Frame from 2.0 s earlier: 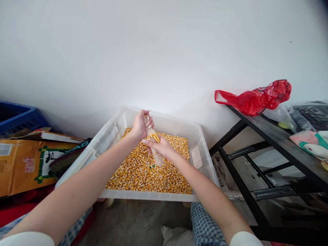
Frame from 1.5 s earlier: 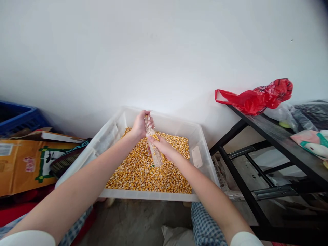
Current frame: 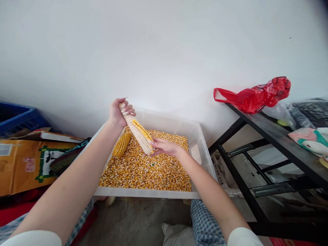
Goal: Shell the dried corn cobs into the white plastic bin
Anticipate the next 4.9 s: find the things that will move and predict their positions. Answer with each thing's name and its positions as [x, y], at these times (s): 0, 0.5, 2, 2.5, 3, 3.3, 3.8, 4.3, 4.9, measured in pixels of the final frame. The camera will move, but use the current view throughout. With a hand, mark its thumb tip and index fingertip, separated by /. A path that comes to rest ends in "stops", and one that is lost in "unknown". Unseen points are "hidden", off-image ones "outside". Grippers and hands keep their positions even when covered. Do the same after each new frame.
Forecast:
pale, mostly shelled corn cob: [137, 129] [136, 130] [143, 133] [143, 133] [143, 133] [143, 135] [144, 134] [147, 136] [150, 137]
left hand: [126, 100]/[122, 107] [125, 98]/[120, 106] [136, 104]/[130, 111] [136, 103]/[130, 111] [137, 104]/[131, 111] [137, 104]/[131, 111] [139, 105]/[134, 112] [142, 109]/[138, 115] [146, 110]/[143, 117]
right hand: [150, 146]/[144, 142] [146, 150]/[142, 143] [143, 152]/[143, 148] [142, 149]/[143, 144] [144, 140]/[143, 141] [149, 137]/[141, 143] [140, 149]/[144, 142] [145, 140]/[145, 140] [146, 139]/[146, 140]

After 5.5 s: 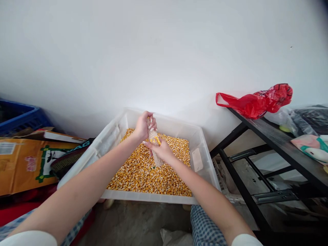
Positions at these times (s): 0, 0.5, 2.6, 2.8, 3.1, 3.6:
pale, mostly shelled corn cob: [154, 141] [155, 143] [151, 142] [150, 138] [147, 134] [144, 133]
left hand: [151, 114]/[148, 120] [151, 116]/[149, 122] [149, 115]/[148, 120] [144, 114]/[143, 119] [136, 109]/[134, 114] [132, 106]/[129, 112]
right hand: [148, 142]/[150, 143] [160, 135]/[152, 146] [159, 138]/[149, 148] [161, 135]/[151, 140] [173, 128]/[169, 128] [155, 136]/[148, 141]

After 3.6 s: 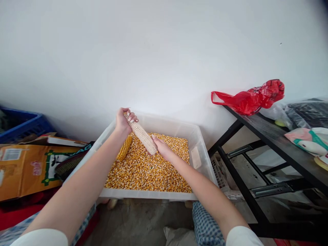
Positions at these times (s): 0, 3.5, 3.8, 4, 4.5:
full yellow corn cob: [124, 148] hidden hidden [142, 131] [148, 122]
small green-handled screwdriver: [153, 167] [150, 168] [157, 164] [159, 150] [171, 132]
right hand: [152, 137]/[146, 141] [153, 172]/[149, 169] [156, 169]/[158, 168] [156, 154]/[158, 156] [176, 122]/[172, 126]

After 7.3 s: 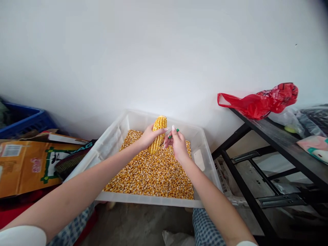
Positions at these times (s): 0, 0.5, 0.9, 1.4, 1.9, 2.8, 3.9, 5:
full yellow corn cob: [158, 135] [154, 132] [154, 133] [154, 131] [153, 131] [152, 129] [154, 132] [152, 130]
left hand: [167, 129]/[164, 132] [159, 122]/[162, 130] [160, 124]/[161, 130] [163, 126]/[161, 127] [159, 122]/[161, 129] [157, 119]/[159, 126] [162, 123]/[161, 126] [157, 119]/[159, 124]
right hand: [176, 128]/[170, 135] [178, 132]/[170, 137] [172, 135]/[166, 139] [171, 130]/[168, 138] [176, 130]/[169, 136] [178, 131]/[171, 137] [169, 133]/[165, 139] [175, 130]/[169, 137]

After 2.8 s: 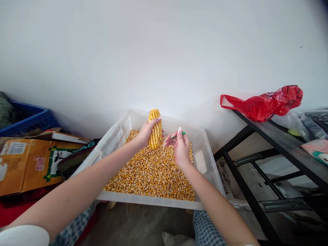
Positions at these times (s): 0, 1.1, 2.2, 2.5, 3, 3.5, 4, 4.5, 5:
full yellow corn cob: [155, 129] [157, 132] [155, 130] [154, 129] [160, 135] [159, 133] [155, 131] [158, 133] [161, 136]
small green-handled screwdriver: [175, 137] [170, 137] [172, 136] [171, 136] [168, 140] [169, 139] [171, 137] [168, 138] [168, 138]
left hand: [160, 119]/[162, 126] [165, 124]/[164, 127] [161, 119]/[162, 125] [157, 117]/[161, 126] [168, 127]/[166, 128] [168, 128]/[165, 124] [160, 121]/[162, 127] [165, 124]/[166, 130] [169, 128]/[167, 134]
right hand: [181, 131]/[174, 137] [173, 134]/[168, 139] [178, 131]/[171, 137] [176, 133]/[169, 137] [170, 135]/[167, 140] [171, 133]/[167, 139] [177, 130]/[171, 136] [169, 134]/[165, 140] [167, 134]/[166, 141]

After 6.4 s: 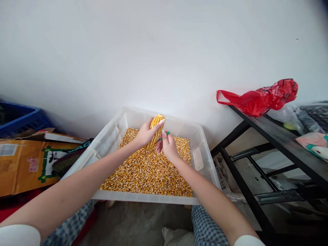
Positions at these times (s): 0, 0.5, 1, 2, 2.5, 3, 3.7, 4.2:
full yellow corn cob: [155, 131] [142, 124] [140, 123] stops
small green-handled screwdriver: [162, 137] [162, 132] [159, 138] stops
left hand: [162, 124]/[161, 125] [135, 110]/[146, 118] [136, 109]/[143, 116] [139, 108]/[147, 116] [139, 108]/[147, 116] [139, 108]/[146, 116] [137, 110]/[144, 116] [135, 111]/[143, 117]
right hand: [164, 132]/[161, 138] [163, 132]/[160, 133] [159, 139]/[157, 140] stops

